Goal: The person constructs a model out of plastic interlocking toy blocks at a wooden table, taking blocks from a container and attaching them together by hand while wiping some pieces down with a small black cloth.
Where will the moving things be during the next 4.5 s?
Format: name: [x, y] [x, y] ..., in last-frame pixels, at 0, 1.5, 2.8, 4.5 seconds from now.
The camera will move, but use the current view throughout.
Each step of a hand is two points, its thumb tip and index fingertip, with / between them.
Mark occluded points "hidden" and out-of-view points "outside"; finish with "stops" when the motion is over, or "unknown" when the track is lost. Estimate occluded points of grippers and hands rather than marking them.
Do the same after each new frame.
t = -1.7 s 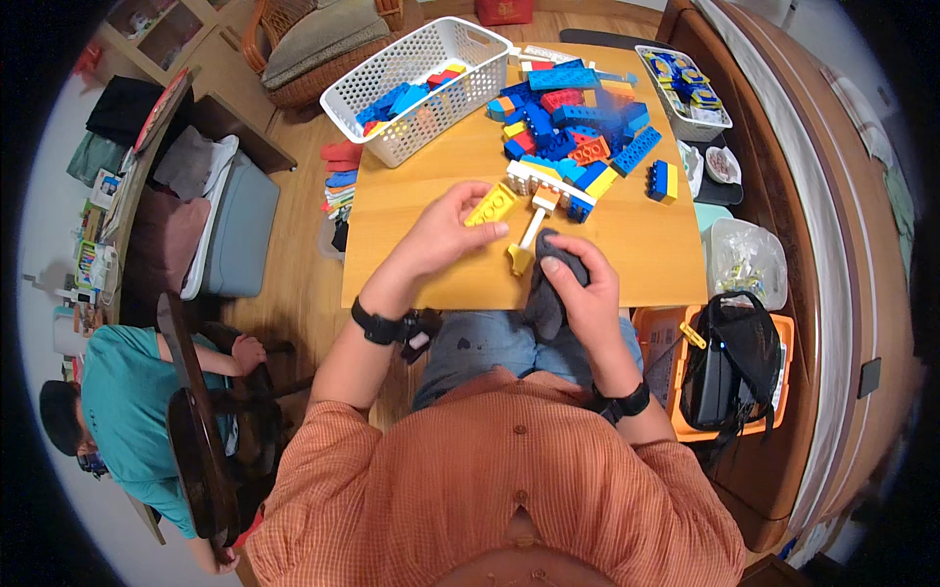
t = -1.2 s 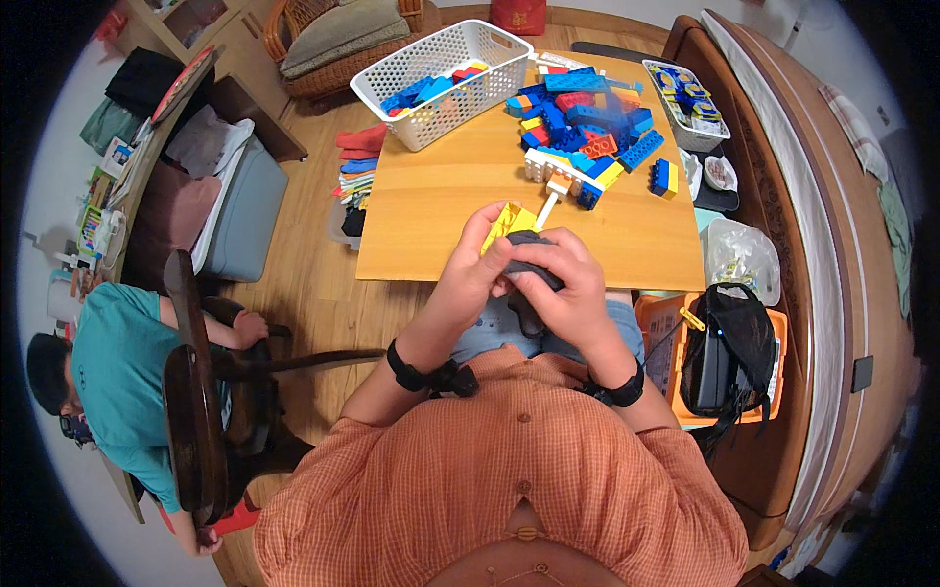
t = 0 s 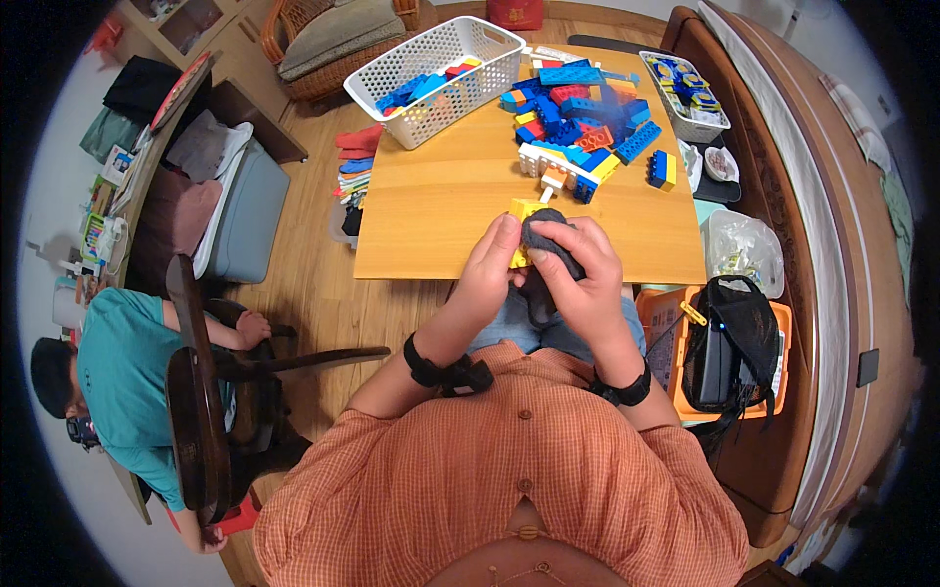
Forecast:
dark gray cloth: [545, 261] [546, 256] [565, 260] [537, 257]
yellow block: [523, 232] [381, 101] stops
white plate assembly with post and yellow and blue blocks: [557, 172] [557, 172] [557, 172] [510, 220]
left hand: [498, 215]/[534, 225] [459, 95]/[450, 66] [694, 495]/[700, 472] [494, 220]/[511, 209]
right hand: [540, 253]/[541, 227] [541, 248]/[540, 230] [572, 225]/[572, 212] [534, 240]/[534, 223]

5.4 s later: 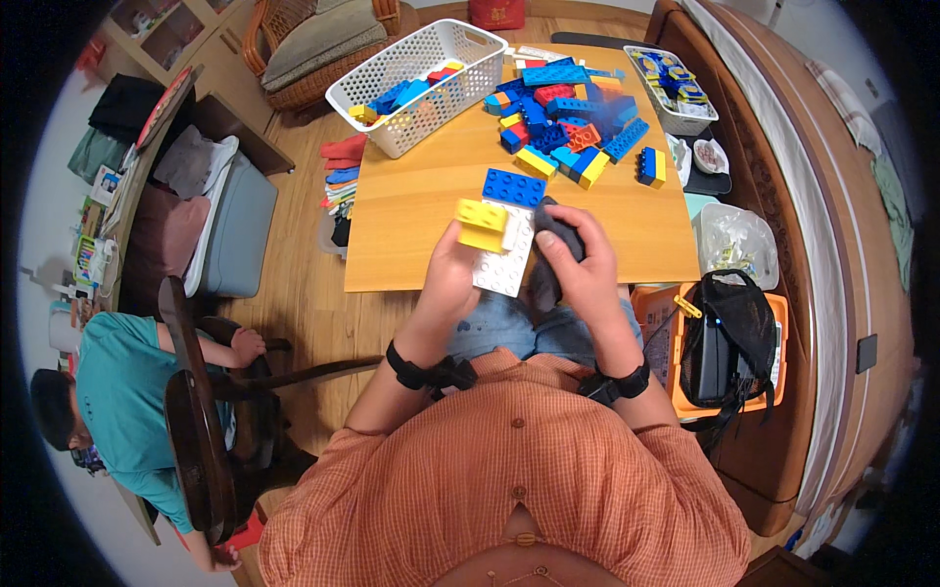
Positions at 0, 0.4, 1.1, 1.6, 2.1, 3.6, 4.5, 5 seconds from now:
dark gray cloth: [552, 257] [535, 272] [544, 269] [551, 283] [555, 271] [560, 308] [527, 275] [507, 283]
white plate assembly with post and yellow and blue blocks: [505, 233] [496, 223] [498, 233] [517, 252] [509, 239] [503, 250] [502, 239] [479, 222]
left hand: [474, 223]/[494, 209] [471, 222]/[494, 206] [456, 210]/[511, 202] [486, 214]/[533, 222] [471, 208]/[522, 212] [478, 219]/[518, 230] [492, 230]/[484, 197] [444, 205]/[479, 199]
right hand: [543, 242]/[547, 219] [526, 268]/[527, 246] [529, 273]/[528, 246] [546, 270]/[541, 236] [553, 261]/[545, 234] [545, 267]/[536, 253] [519, 260]/[521, 236] [503, 283]/[498, 259]

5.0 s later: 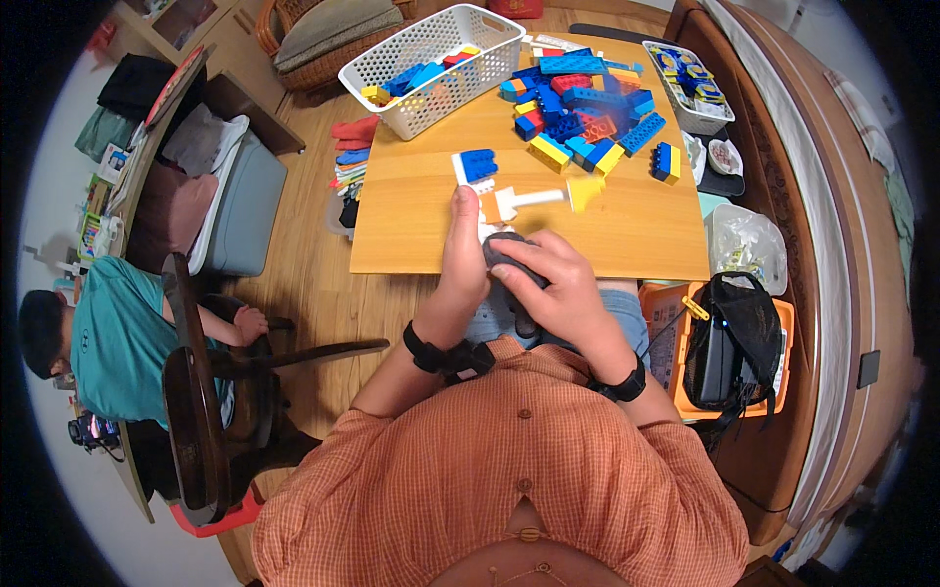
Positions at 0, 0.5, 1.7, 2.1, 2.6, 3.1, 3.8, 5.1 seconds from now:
dark gray cloth: [514, 270] [515, 270] [543, 260] [553, 264] [565, 238] [560, 252] [562, 251] [549, 282]
white plate assembly with post and yellow and blue blocks: [489, 207] [470, 194] [468, 202] [507, 249] [519, 258] [389, 61] [417, 55] [417, 55]
yellow and light blue block stack: [551, 151] [551, 151] [551, 151] [551, 151] [551, 151] [551, 151] [551, 151] [515, 248]
left hand: [453, 188]/[490, 184] [436, 179]/[463, 163] [439, 194]/[481, 177] [486, 213]/[514, 216] [503, 223]/[520, 212] [370, 59]/[385, 50] [498, 86]/[498, 78] [524, 242]/[542, 212]
right hand: [510, 270]/[506, 245] [513, 274]/[505, 255] [535, 259]/[533, 236] [544, 253]/[546, 232] [557, 236]/[560, 215] [566, 225]/[566, 214] [560, 231]/[561, 217] [558, 246]/[552, 231]

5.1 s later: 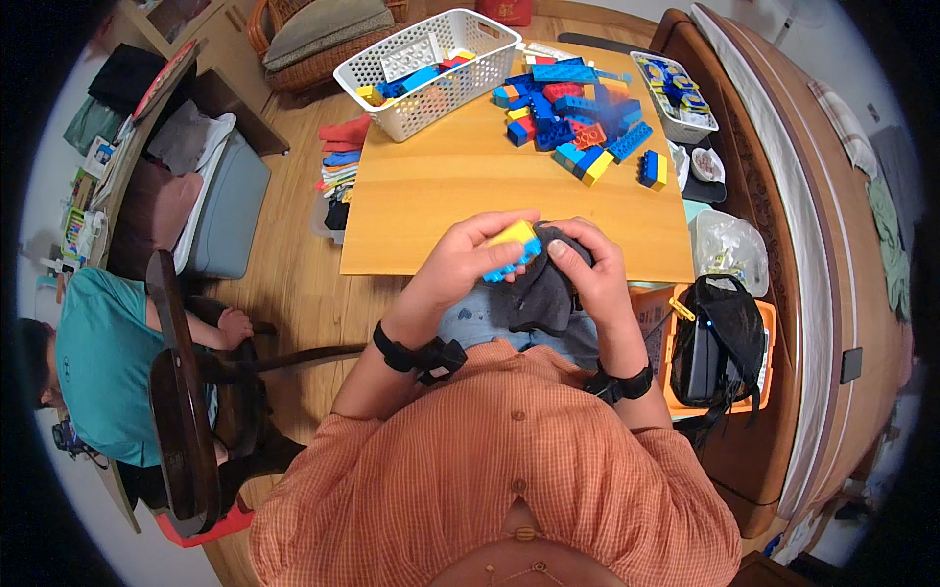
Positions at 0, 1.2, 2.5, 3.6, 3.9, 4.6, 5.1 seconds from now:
dark gray cloth: [543, 283] [552, 257] [521, 237] [523, 238] [516, 240] [521, 239] [511, 246]
yellow and light blue block stack: [511, 249] hidden [376, 79] stops
red, white and blue block stack: [520, 131] [520, 131] [510, 194] [505, 204] stops
left hand: [521, 243]/[536, 215] [430, 82]/[417, 59] [496, 190]/[509, 170] [491, 184]/[512, 176] [487, 182]/[512, 179] [490, 182]/[514, 179] [486, 180]/[506, 175]
right hand: [552, 248]/[545, 234] [553, 233]/[552, 222] [523, 207]/[527, 192] [526, 211]/[530, 198] [517, 216]/[519, 200] [526, 209]/[530, 194] [512, 222]/[513, 207]

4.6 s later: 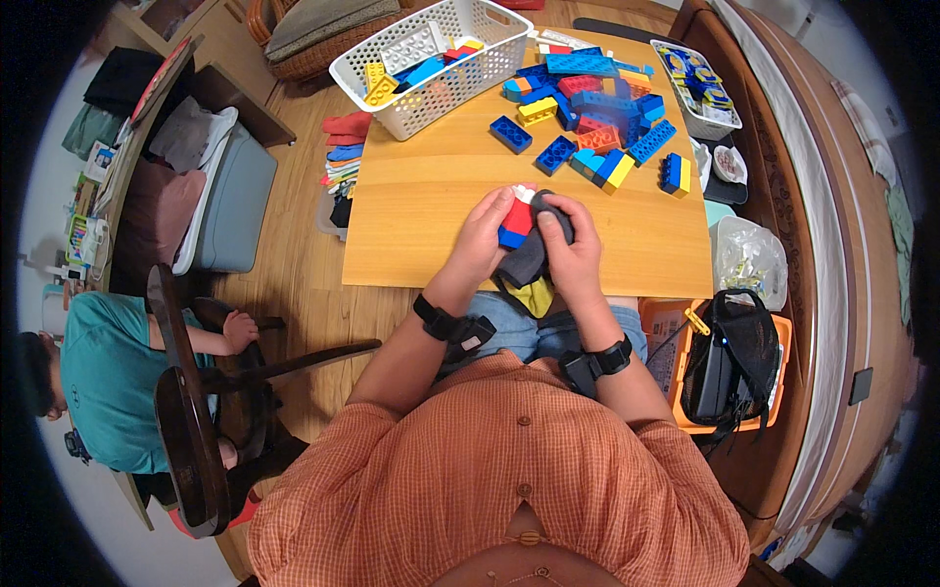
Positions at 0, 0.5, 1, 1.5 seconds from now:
dark gray cloth: [533, 251] [522, 259] stops
red, white and blue block stack: [517, 217] [512, 212] [510, 207] [475, 164]
left hand: [501, 188]/[527, 183] [496, 186]/[518, 179] [491, 186]/[519, 182] [448, 138]/[465, 134]
right hand: [539, 220]/[543, 203] [524, 233]/[525, 216] [512, 245]/[511, 225] [520, 233]/[523, 217]

